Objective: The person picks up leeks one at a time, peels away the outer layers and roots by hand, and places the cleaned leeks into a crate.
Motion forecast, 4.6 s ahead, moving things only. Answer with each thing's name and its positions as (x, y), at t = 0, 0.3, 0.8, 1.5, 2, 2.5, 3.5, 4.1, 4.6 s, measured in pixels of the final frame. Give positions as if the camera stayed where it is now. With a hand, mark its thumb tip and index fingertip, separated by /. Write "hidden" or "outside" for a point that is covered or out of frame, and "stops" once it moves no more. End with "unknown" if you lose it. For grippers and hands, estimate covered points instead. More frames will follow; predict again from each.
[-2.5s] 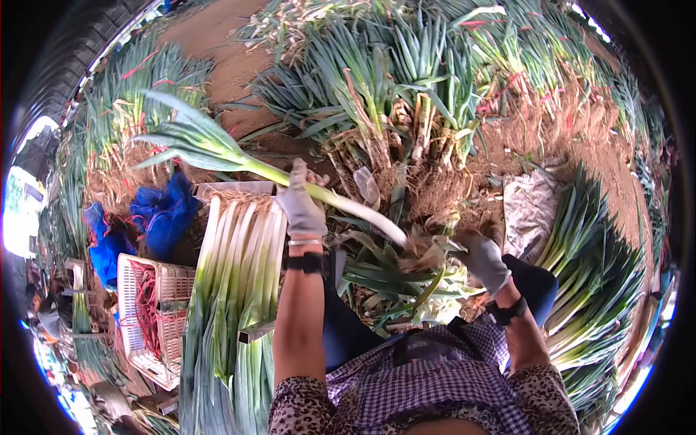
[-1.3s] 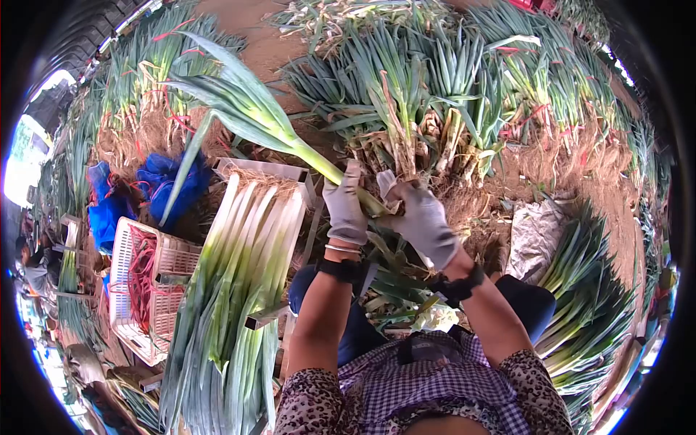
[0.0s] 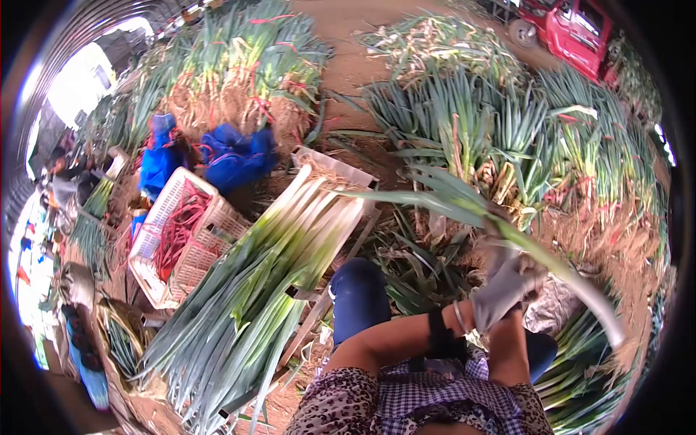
long leek: (511, 233) (572, 243) (230, 227) (286, 273) hidden hidden hidden hidden hidden
slender leek: (462, 152) (462, 152) (462, 152) (462, 152) (462, 152) (465, 160) (460, 216) (419, 187) (438, 196)
left hand: (539, 261)/(535, 256) (541, 252)/(549, 207) (202, 273)/(197, 238) (292, 308)/(279, 290) (362, 246)/(352, 223) (455, 200)/(456, 196) (449, 208)/(452, 204) (416, 171)/(415, 164) (447, 193)/(444, 195)
right hand: (502, 234)/(498, 215) (590, 239)/(582, 213) (490, 279)/(484, 276) (461, 296)/(457, 294) (465, 283)/(462, 284) (462, 222)/(466, 212) (492, 346)/(498, 331) (465, 254)/(461, 261) (447, 223)/(453, 220)

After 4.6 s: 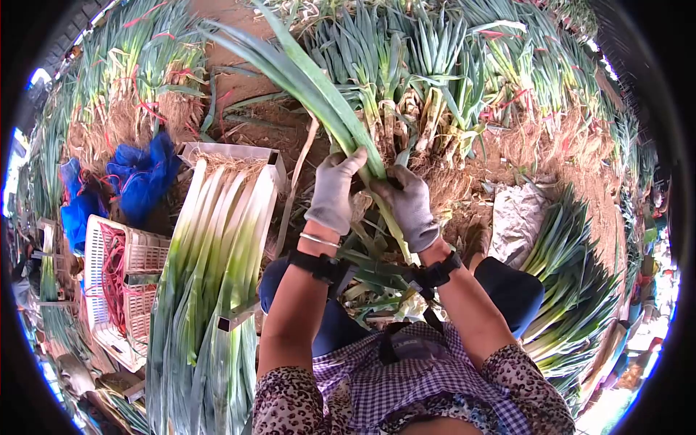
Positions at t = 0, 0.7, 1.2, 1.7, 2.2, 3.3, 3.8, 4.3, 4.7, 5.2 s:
slender leek: (353, 152) (331, 155) (332, 144) (335, 171) (305, 151) (290, 135) (346, 189) (301, 165) (330, 161) (299, 153)
long leek: hidden hidden (331, 111) (331, 111) (331, 111) (348, 123) (395, 184) (341, 173) (354, 151) (325, 145)
left hand: (363, 148)/(360, 150) (343, 137)/(340, 140) (348, 129)/(348, 137) (341, 154)/(341, 163) (313, 130)/(312, 141) (304, 130)/(301, 140) (346, 150)/(349, 158) (329, 145)/(324, 145) (363, 151)/(358, 151) (325, 133)/(329, 135)
right hand: (374, 185)/(381, 178) (420, 253)/(427, 242) (389, 250)/(389, 252) (426, 292)/(437, 291) (489, 295)/(490, 304) (383, 187)/(378, 184) (468, 305)/(477, 284) (400, 234)/(404, 226) (368, 180)/(375, 162) (426, 258)/(435, 227)

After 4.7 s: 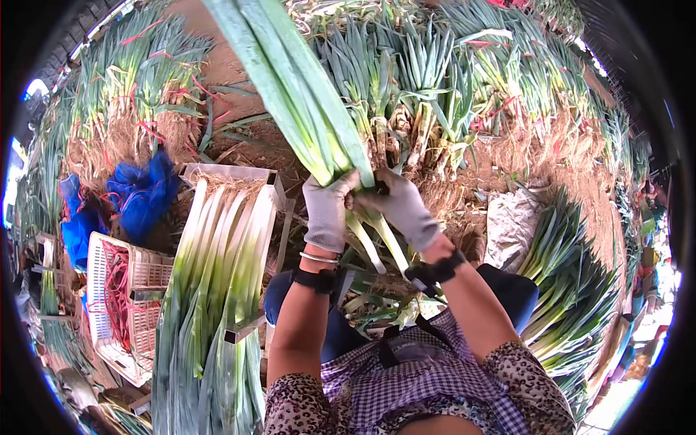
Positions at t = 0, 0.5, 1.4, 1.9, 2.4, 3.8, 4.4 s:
slender leek: (326, 182) (298, 175) (307, 173) (312, 174) (301, 175) (321, 172) (310, 171)
long leek: (348, 172) (321, 167) (332, 161) (336, 161) (320, 162) (339, 160) (325, 160)
left hand: (356, 171)/(352, 171) (321, 156)/(324, 157) (335, 159)/(331, 140) (341, 160)/(340, 160) (326, 161)/(326, 159) (353, 163)/(346, 160) (344, 162)/(336, 161)
right hand: (362, 197)/(368, 181) (421, 268)/(429, 238) (387, 235)/(377, 222) (359, 221)/(368, 199) (427, 276)/(436, 272) (384, 219)/(392, 198) (378, 224)/(387, 219)

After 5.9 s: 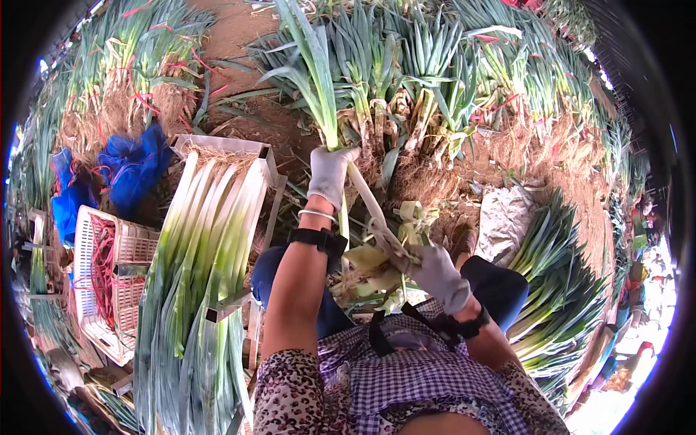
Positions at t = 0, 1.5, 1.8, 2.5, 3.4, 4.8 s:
slender leek: (334, 150) (341, 168) (335, 171) (327, 174) (350, 172) (574, 231)
long leek: (339, 150) (338, 156) (337, 164) (328, 167) (357, 162) (582, 224)
left hand: (357, 147)/(353, 152) (355, 153)/(354, 163) (352, 158)/(350, 165) (338, 156)/(341, 167) (353, 157)/(365, 155) (570, 306)/(574, 290)
right hand: (395, 259)/(403, 259) (431, 234)/(422, 215) (402, 255)/(400, 240) (437, 231)/(433, 205) (406, 245)/(410, 234) (621, 241)/(616, 206)

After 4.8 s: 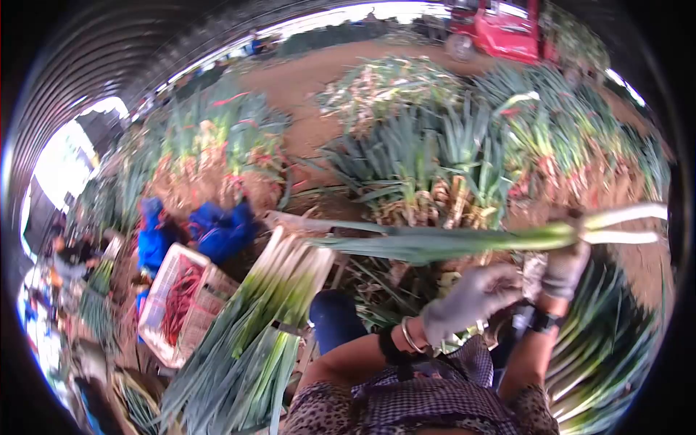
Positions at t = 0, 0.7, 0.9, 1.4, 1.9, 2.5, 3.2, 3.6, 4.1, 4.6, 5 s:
slender leek: (533, 240) (198, 248) (211, 287) (271, 275) hidden hidden hidden hidden hidden hidden hidden
long leek: (538, 233) (196, 226) (212, 273) (265, 270) hidden hidden hidden hidden hidden hidden hidden
thick leek: hidden hidden hidden hidden (412, 168) (412, 155) (389, 170) (353, 203) (354, 201) (349, 178) (352, 189)
left hand: (519, 288)/(520, 276) (188, 255)/(188, 217) (214, 293)/(210, 275) (306, 249)/(297, 232) (382, 212)/(385, 213) (392, 214)/(394, 215) (396, 217)/(405, 218) (379, 225)/(381, 222) (373, 215)/(377, 211) (374, 211)/(377, 208) (378, 215)/(378, 212)
right hand: (582, 231)/(574, 206) (505, 230)/(486, 216) (486, 255)/(477, 249) (447, 269)/(442, 266) (425, 243)/(425, 237) (420, 217)/(421, 219) (456, 312)/(470, 305) (394, 247)/(395, 239) (432, 278)/(437, 274) (390, 246)/(394, 221) (408, 243)/(409, 243)

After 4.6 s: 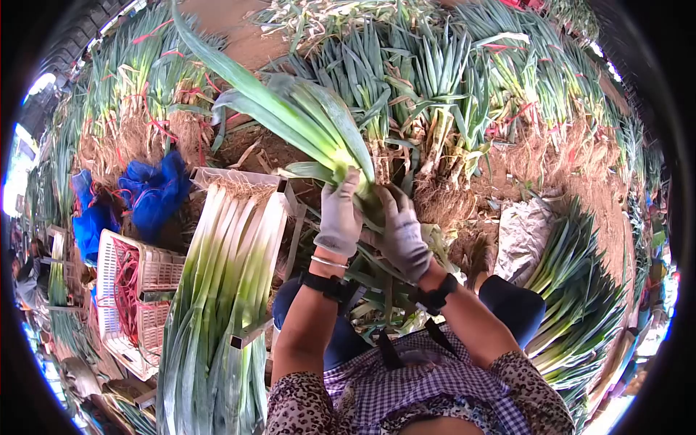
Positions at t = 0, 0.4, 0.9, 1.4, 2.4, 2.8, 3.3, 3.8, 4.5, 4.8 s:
thick leek: (353, 179) (346, 186) (343, 173) (335, 183) (345, 188) (352, 189) (349, 159) (372, 124) (392, 153) (380, 198)
left hand: (350, 172)/(355, 166) (355, 175)/(354, 169) (359, 168)/(360, 155) (355, 167)/(359, 158) (340, 165)/(347, 170) (362, 177)/(355, 174) (341, 166)/(340, 170) (343, 170)/(343, 172) (347, 161)/(344, 158) (329, 167)/(346, 159)
right hand: (376, 223)/(382, 188) (395, 211)/(394, 209) (368, 212)/(377, 194) (378, 197)/(386, 196) (391, 252)/(401, 225) (371, 234)/(368, 232) (418, 281)/(420, 284) (466, 292)/(465, 295) (406, 246)/(406, 213) (392, 278)/(389, 250)

